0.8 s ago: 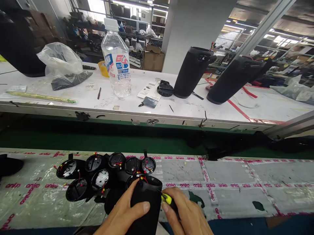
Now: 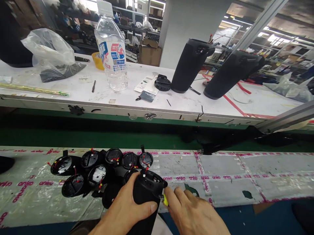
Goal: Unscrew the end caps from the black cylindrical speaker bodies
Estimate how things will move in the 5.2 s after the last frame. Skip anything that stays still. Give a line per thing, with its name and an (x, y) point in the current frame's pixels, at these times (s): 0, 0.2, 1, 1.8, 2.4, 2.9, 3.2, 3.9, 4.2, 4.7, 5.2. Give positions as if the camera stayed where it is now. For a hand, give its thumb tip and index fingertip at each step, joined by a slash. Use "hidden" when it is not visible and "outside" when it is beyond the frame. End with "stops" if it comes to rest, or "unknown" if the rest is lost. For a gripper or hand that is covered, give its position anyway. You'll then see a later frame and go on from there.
black cylindrical speaker body: (146, 202) (146, 202) (143, 202) (144, 203) (142, 200) (139, 203) (141, 204) (139, 200) (139, 198) (133, 196) (130, 195)
yellow and black utility knife: (166, 201) (166, 201) (180, 197) (167, 199) (164, 202) (161, 205) (162, 207) (158, 196) (166, 183) (151, 196) (148, 196)
left hand: (154, 203)/(148, 174) (153, 203)/(147, 174) (152, 198)/(147, 175) (141, 189)/(151, 174) (146, 196)/(145, 171) (148, 201)/(143, 173) (149, 202)/(144, 175) (143, 194)/(145, 171) (141, 190)/(144, 171) (141, 189)/(133, 167) (139, 184)/(124, 169)
right hand: (181, 205)/(167, 196) (181, 206)/(168, 196) (171, 195)/(166, 188) (162, 181)/(157, 181) (163, 200)/(160, 196) (172, 205)/(163, 200) (173, 205)/(168, 200) (159, 198)/(160, 195) (162, 186)/(159, 184) (151, 199)/(152, 199) (146, 198)/(150, 198)

